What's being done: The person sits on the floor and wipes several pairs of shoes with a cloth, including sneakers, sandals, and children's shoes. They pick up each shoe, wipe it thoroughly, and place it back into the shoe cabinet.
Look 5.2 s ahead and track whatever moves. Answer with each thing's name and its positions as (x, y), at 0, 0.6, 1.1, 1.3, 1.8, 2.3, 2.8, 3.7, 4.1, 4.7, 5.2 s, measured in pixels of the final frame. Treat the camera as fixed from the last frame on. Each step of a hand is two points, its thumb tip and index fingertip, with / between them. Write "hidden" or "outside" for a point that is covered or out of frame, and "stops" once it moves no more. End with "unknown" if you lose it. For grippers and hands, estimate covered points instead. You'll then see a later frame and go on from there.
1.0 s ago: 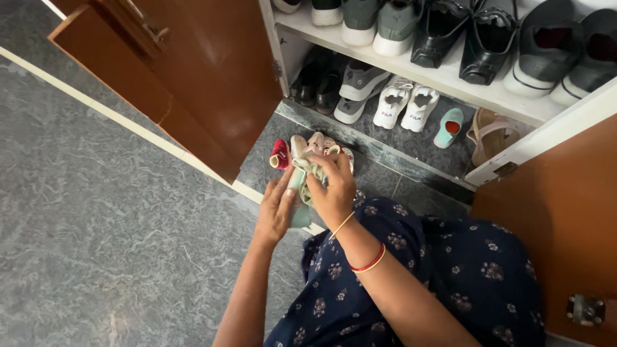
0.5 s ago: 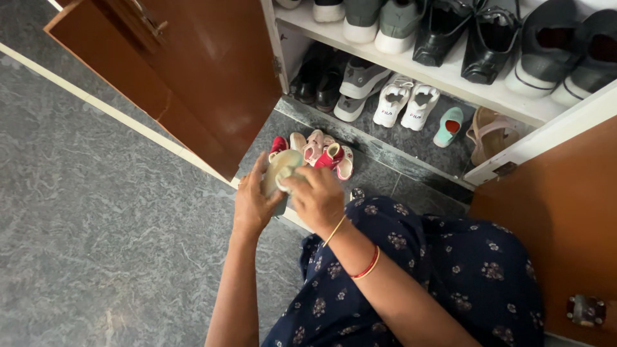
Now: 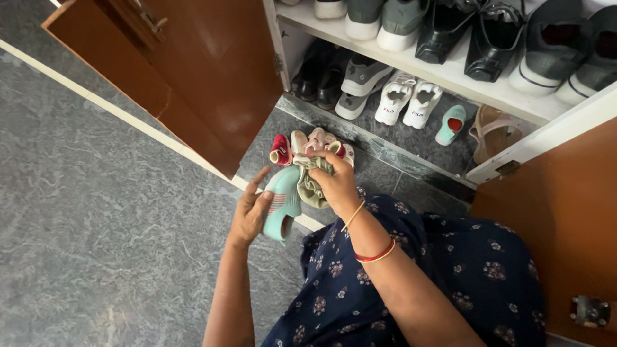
mint green child's shoe: (281, 202) (281, 182) (296, 194) (289, 182) (289, 181) (291, 189) (252, 168) (317, 143) (274, 145) (272, 148) (410, 121)
olive green cloth: (312, 183) (310, 186) (320, 168) (298, 185) (293, 186) (326, 169) (304, 205) (318, 186) (315, 180) (290, 199) (414, 199)
left hand: (271, 193)/(269, 169) (259, 174)/(284, 174) (282, 179)/(296, 181) (270, 175)/(284, 169) (273, 174)/(277, 162) (268, 182)/(291, 177) (229, 173)/(251, 154) (325, 165)/(306, 128) (257, 139)/(269, 137) (247, 150)/(269, 139) (425, 121)/(404, 107)
right hand: (311, 172)/(307, 158) (313, 174)/(308, 159) (320, 165)/(316, 152) (296, 190)/(289, 177) (295, 191)/(287, 178) (329, 158)/(334, 145) (297, 199)/(290, 187) (324, 157)/(318, 154) (317, 168)/(318, 157) (280, 188)/(290, 170) (401, 157)/(409, 146)

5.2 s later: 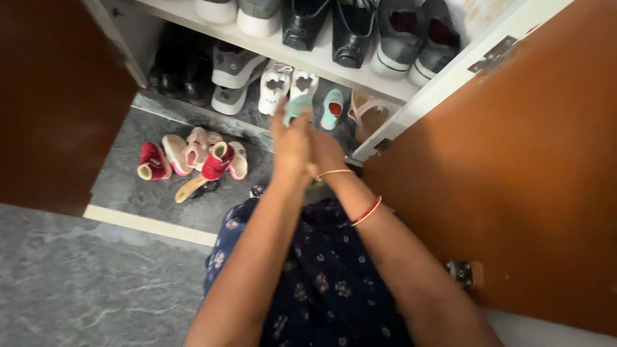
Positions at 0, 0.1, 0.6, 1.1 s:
mint green child's shoe: (298, 110) (311, 120) (324, 118) (330, 114)
olive green cloth: (316, 187) (319, 182) (328, 162) (336, 146)
left hand: (308, 111)/(287, 97) (335, 115)/(313, 106) (356, 114)/(339, 105) (374, 124)/(359, 118)
right hand: (296, 148)/(303, 135) (317, 146)/(321, 137) (332, 138)/(339, 130) (332, 135)/(335, 127)

